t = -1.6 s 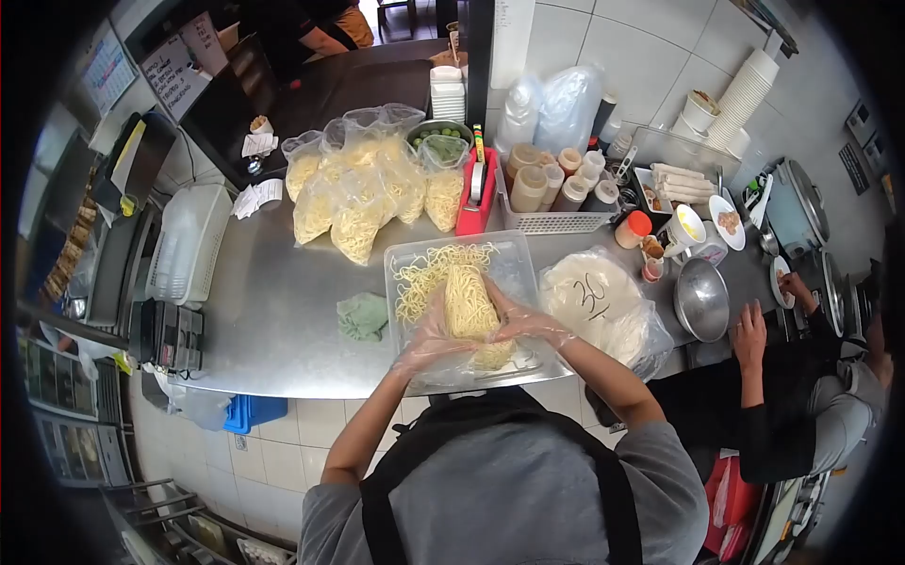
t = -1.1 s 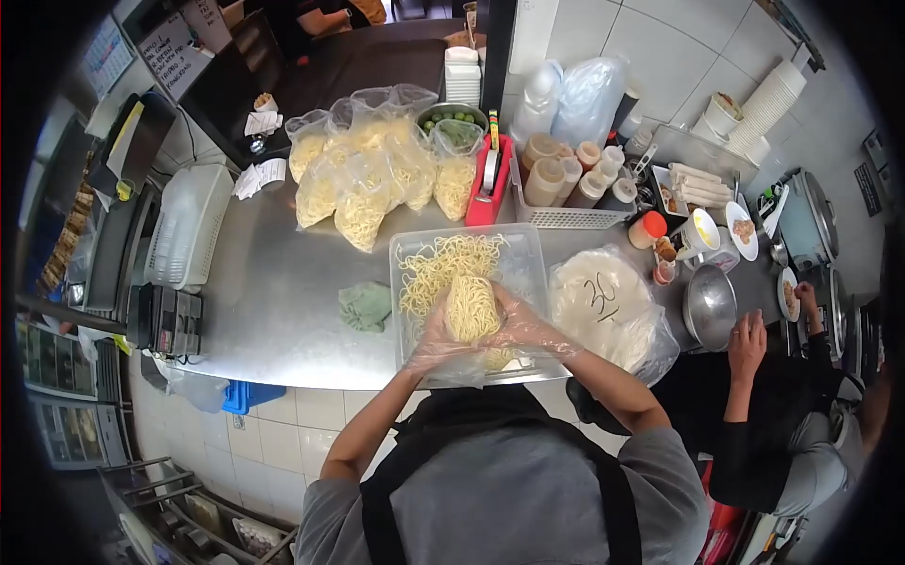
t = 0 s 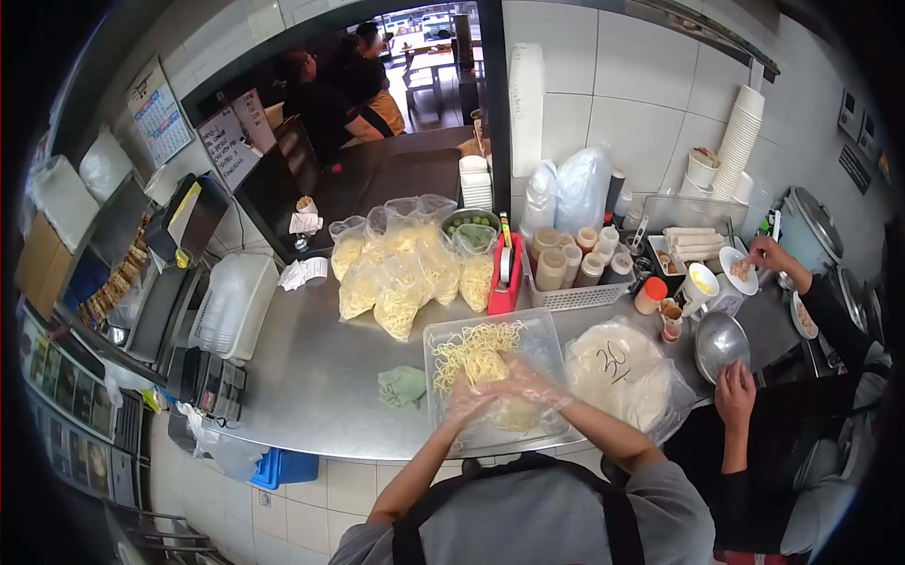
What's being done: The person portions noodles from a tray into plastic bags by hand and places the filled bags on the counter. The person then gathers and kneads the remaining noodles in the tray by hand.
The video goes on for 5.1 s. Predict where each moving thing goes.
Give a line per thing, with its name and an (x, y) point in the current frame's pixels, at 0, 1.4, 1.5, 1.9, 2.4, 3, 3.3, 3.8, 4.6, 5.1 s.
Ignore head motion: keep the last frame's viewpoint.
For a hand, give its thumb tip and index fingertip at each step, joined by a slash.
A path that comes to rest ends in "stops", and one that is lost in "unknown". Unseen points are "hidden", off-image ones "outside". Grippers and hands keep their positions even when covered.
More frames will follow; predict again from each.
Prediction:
left hand: (494, 392)/(472, 366) (497, 407)/(475, 365) (495, 416)/(471, 365) (493, 412)/(472, 364) (493, 412)/(468, 368) (494, 402)/(482, 369) (495, 394)/(475, 369) (497, 403)/(483, 374) (490, 397)/(488, 389) (493, 392)/(480, 377)
right hand: (485, 394)/(492, 350) (501, 415)/(495, 358) (500, 421)/(492, 361) (497, 413)/(487, 363) (498, 397)/(494, 352) (483, 405)/(481, 361) (482, 386)/(482, 348) (493, 407)/(506, 341) (507, 380)/(498, 352) (498, 401)/(504, 344)

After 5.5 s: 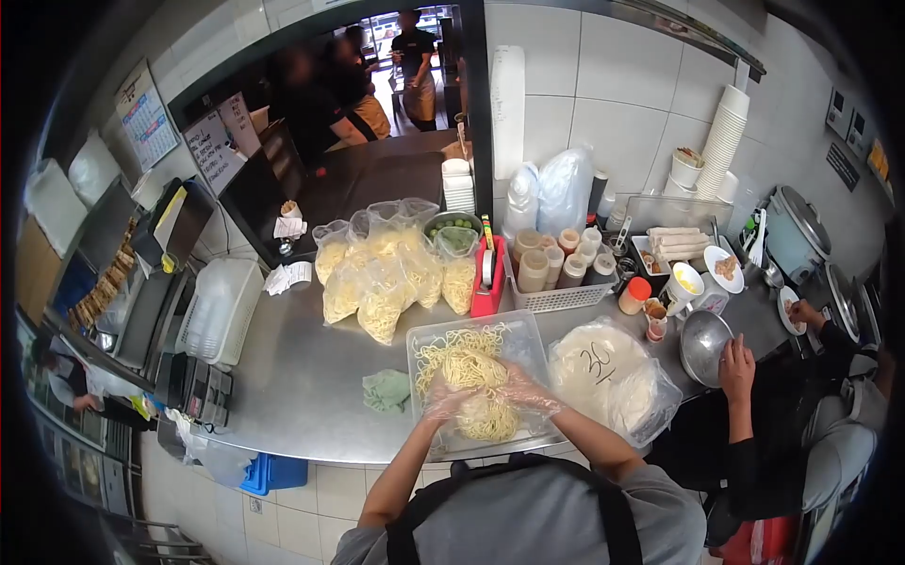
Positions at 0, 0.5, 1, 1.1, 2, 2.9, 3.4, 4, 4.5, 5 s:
bunch of yellow noodles: (474, 373) (475, 374) (478, 391) (477, 389) (471, 388) (477, 381) (478, 374) (473, 371) (470, 378) (470, 371)
left hand: (478, 384)/(464, 360) (476, 383)/(472, 375) (457, 379)/(463, 378) (457, 392)/(461, 390) (455, 383)/(467, 387) (470, 404)/(442, 363) (486, 403)/(467, 355) (485, 407)/(458, 352) (463, 403)/(445, 369) (478, 390)/(456, 352)
right hand: (485, 393)/(480, 359) (490, 405)/(491, 365) (492, 386)/(481, 385) (493, 382)/(482, 384) (494, 415)/(480, 359) (497, 396)/(493, 351) (486, 400)/(478, 346) (489, 396)/(479, 354) (504, 390)/(494, 362) (478, 393)/(473, 348)

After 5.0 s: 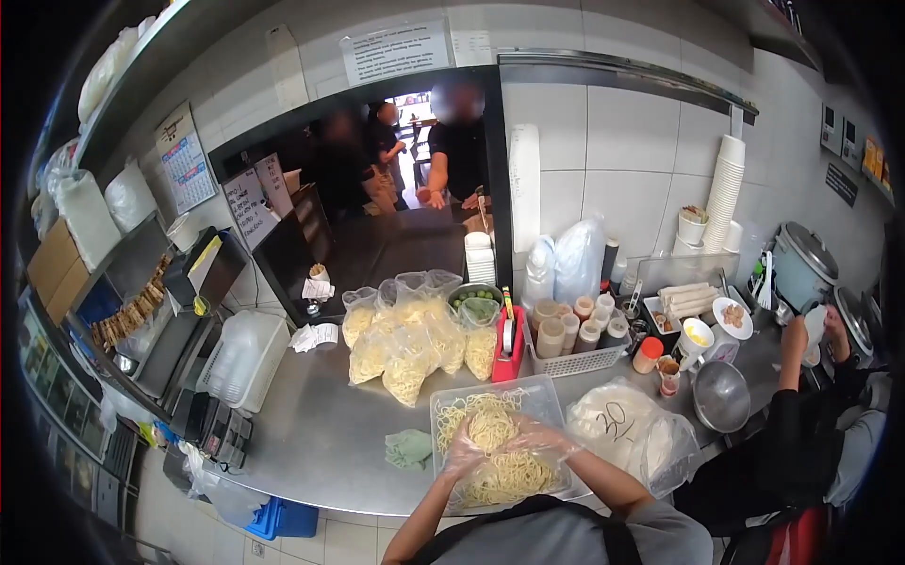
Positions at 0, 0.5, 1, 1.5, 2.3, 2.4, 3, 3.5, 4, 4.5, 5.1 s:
bunch of yellow noodles: (491, 429) (499, 440) (493, 443) (491, 432) (499, 432) (498, 438) (496, 450) (499, 440) (499, 447) (497, 432) (485, 435)
left hand: (498, 447)/(478, 412) (500, 465)/(483, 418) (477, 452)/(464, 422) (482, 461)/(460, 426) (485, 452)/(472, 422) (485, 463)/(472, 428) (479, 452)/(474, 424) (492, 448)/(487, 424) (494, 458)/(469, 411) (479, 443)/(467, 419) (478, 458)/(467, 437)
right hand: (498, 450)/(495, 409) (511, 439)/(506, 413) (518, 430)/(513, 411) (508, 460)/(504, 407) (507, 452)/(514, 399) (506, 450)/(516, 403) (508, 436)/(515, 411) (507, 450)/(507, 422) (507, 454)/(492, 432) (518, 434)/(513, 401) (501, 442)/(494, 401)

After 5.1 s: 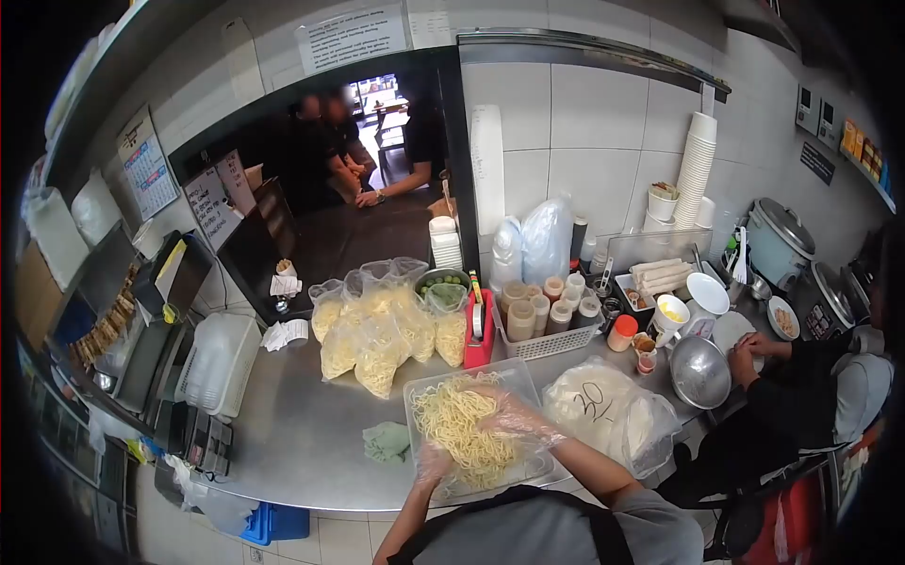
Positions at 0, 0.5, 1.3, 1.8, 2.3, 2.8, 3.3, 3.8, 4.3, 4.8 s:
left hand: (456, 447)/(443, 427) (456, 449)/(462, 425) (464, 439)/(448, 418) (475, 462)/(446, 422) (460, 452)/(443, 431) (464, 449)/(449, 425) (464, 438)/(459, 425) (475, 435)/(457, 410) (473, 453)/(449, 419) (462, 445)/(447, 419)
right hand: (476, 430)/(466, 389) (484, 434)/(470, 406) (479, 437)/(478, 393) (482, 431)/(478, 401) (481, 422)/(473, 397) (486, 423)/(477, 398) (483, 429)/(473, 398) (491, 422)/(475, 400) (481, 423)/(474, 401) (475, 412)/(481, 394)

